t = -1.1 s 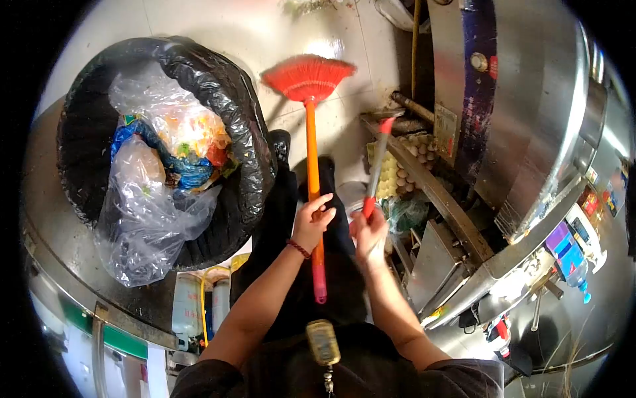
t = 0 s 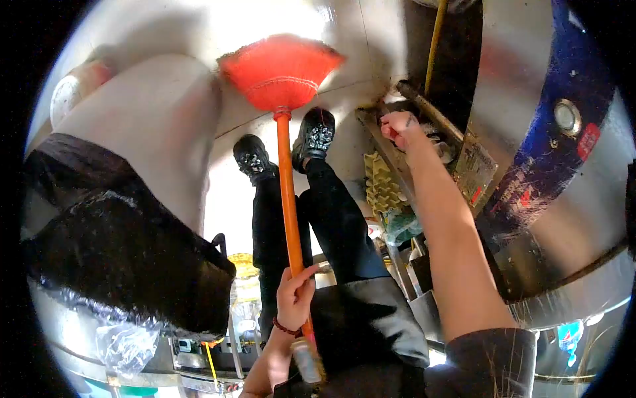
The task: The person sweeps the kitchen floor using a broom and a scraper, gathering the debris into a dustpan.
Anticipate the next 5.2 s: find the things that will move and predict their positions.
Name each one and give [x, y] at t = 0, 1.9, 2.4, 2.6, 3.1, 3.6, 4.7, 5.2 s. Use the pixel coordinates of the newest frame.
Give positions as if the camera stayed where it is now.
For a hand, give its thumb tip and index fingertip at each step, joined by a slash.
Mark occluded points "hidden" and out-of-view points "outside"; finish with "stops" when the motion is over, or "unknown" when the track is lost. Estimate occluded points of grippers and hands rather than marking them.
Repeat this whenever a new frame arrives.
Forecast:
red broom with orange handle: [284, 149] [284, 133] [282, 131] [282, 131] [280, 130] stops
red-handled metal scraper: [386, 119] [399, 79] [409, 85] [401, 86] [366, 119] [392, 116] [389, 118] [394, 110]
right hand: [389, 123]/[394, 127] [399, 77]/[398, 80] [414, 75]/[415, 77] [396, 80]/[398, 82] [376, 112]/[372, 112] [397, 108]/[396, 112] [389, 113]/[390, 117] [393, 106]/[391, 110]

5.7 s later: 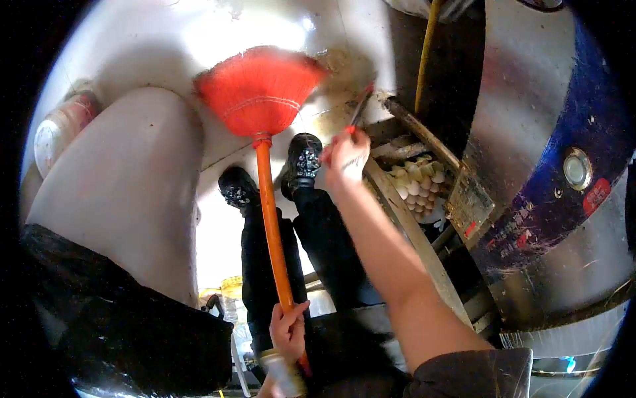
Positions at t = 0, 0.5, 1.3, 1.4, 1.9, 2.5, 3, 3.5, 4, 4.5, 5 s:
red broom with orange handle: [264, 167] [260, 159] [263, 160] [263, 155] [262, 164] [261, 154] [259, 161] [259, 154] [268, 219] [285, 236] [287, 247]
red-handled metal scraper: [359, 110] [410, 85] [376, 81] [412, 83] [389, 114] [427, 88] [365, 98] [426, 70] [343, 82] [353, 172] [364, 124]
left hand: [300, 316]/[306, 307] [296, 315]/[294, 305] [299, 313]/[304, 303] [298, 302]/[301, 294] [298, 312]/[303, 304] [299, 298]/[305, 289] [288, 311]/[295, 300] [287, 301]/[291, 285] [281, 364]/[258, 343] [291, 328]/[277, 310] [300, 338]/[283, 321]
right hand: [346, 128]/[347, 128] [419, 89]/[420, 88] [387, 82]/[386, 83] [421, 81]/[421, 81] [388, 108]/[388, 113] [428, 75]/[427, 78] [365, 125]/[362, 123] [431, 55]/[427, 60] [342, 112]/[345, 111] [350, 196]/[350, 192] [366, 128]/[370, 131]

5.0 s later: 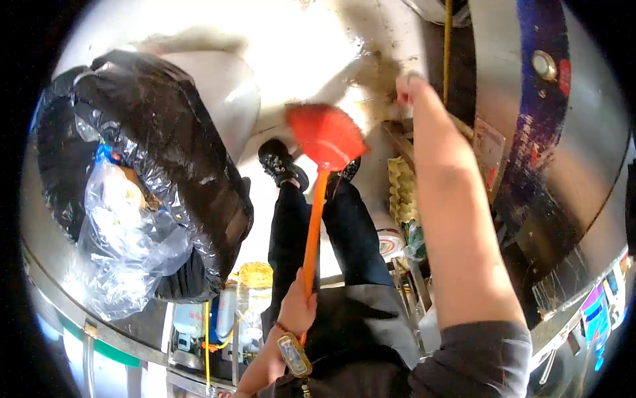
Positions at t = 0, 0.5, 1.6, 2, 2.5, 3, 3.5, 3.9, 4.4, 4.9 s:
red broom with orange handle: [321, 186] [339, 104] [309, 79] [320, 127] [309, 43] outside hidden hidden hidden hidden
red-handled metal scraper: [401, 95] [429, 77] [422, 90] [344, 1] [416, 76] [412, 87] outside hidden hidden hidden
left hand: [312, 295]/[299, 268] [346, 211]/[330, 178] [329, 220]/[312, 190] [337, 244]/[320, 221] [346, 160]/[319, 123] [337, 89]/[314, 63] unknown
right hand: [403, 99]/[406, 100] [434, 98]/[435, 101] [427, 105]/[427, 104] [359, 10]/[365, 8] [431, 109]/[426, 107] [445, 133]/[436, 127] unknown

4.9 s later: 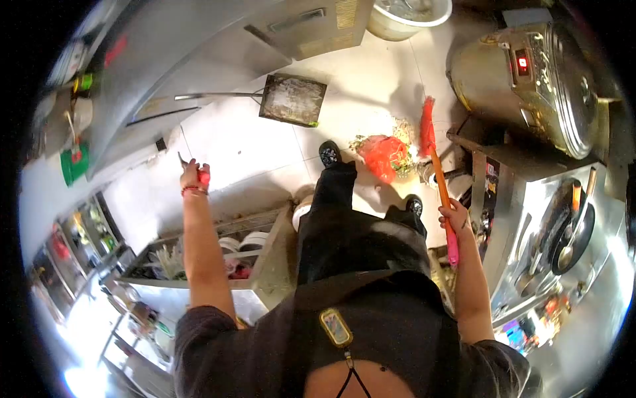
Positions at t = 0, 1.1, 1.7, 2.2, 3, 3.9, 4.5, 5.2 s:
red broom with orange handle: [437, 169] [422, 149] [399, 116] [426, 174] [412, 216] [398, 185] [374, 199] [409, 203]
red-handled metal scraper: [194, 171] [228, 157] [270, 121] [270, 121] [270, 121] hidden hidden hidden
long-handled metal dustpan: [291, 99] [291, 99] [291, 99] [292, 100] [355, 99] [406, 123] [412, 118] [421, 119]
red plastic bag: [384, 157] [384, 157] [384, 157] [384, 157] [384, 157] [387, 161] [394, 149] [415, 142]
left hand: [191, 163]/[191, 154] [234, 164]/[235, 165] [250, 103]/[262, 82] [223, 91]/[224, 80] [317, 52]/[317, 47] [415, 84]/[411, 80] [429, 70]/[426, 63] [430, 62]/[428, 57]
right hand: [440, 208]/[443, 199] [421, 214]/[428, 200] [407, 176]/[411, 164] [406, 217]/[411, 213] [378, 250]/[384, 247] [367, 179]/[369, 181] [332, 211]/[337, 213] [391, 216]/[389, 212]

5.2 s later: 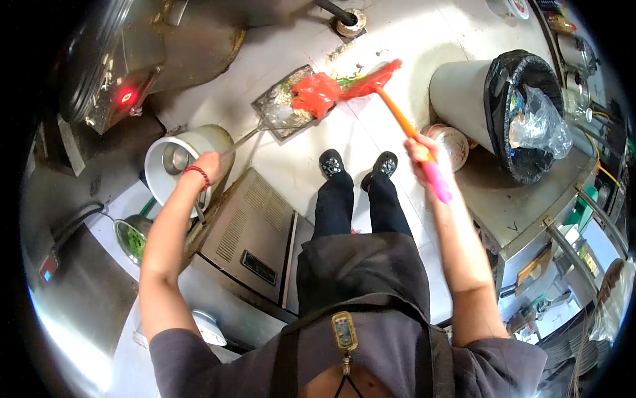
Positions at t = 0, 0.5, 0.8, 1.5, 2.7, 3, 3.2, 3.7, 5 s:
red broom with orange handle: [394, 109] [360, 117] [389, 117] [401, 109] [583, 306] [576, 280] [575, 289] [578, 288] hidden
long-handled metal dustpan: [285, 104] [317, 95] [305, 103] [295, 115] [599, 237] [615, 221] [610, 215] [606, 214] hidden
red plastic bag: [316, 94] [330, 84] [325, 95] [313, 104] [501, 57] [531, 47] [542, 102] [520, 116] [520, 116]
left hand: [219, 164]/[216, 165] [248, 154]/[250, 134] [274, 137]/[275, 148] [261, 160]/[264, 172] unknown
right hand: [419, 136]/[414, 138] [360, 161]/[361, 155] [423, 172]/[422, 147] [429, 160]/[427, 138] [521, 378]/[533, 352] [530, 331]/[536, 306] [529, 339]/[537, 317] [530, 338]/[539, 315] unknown

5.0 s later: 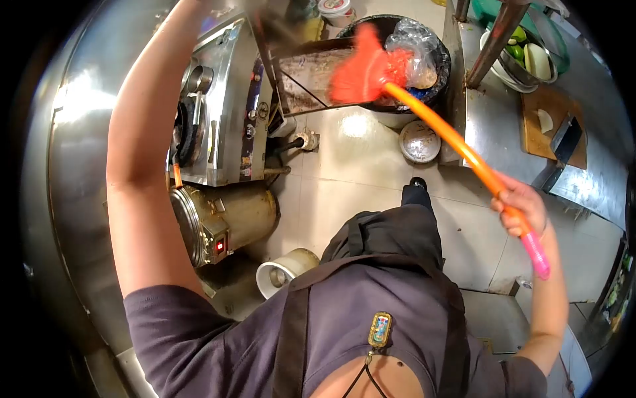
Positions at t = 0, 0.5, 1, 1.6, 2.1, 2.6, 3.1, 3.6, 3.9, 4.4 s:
red broom with orange handle: hidden [433, 108] [431, 99] [281, 146] [288, 120] [291, 105] [298, 174] [292, 104] [314, 148] [259, 204]
long-handled metal dustpan: hidden [305, 74] [261, 114] [233, 221] [277, 192] [283, 186] [282, 186] [287, 199] [282, 206] [283, 225]

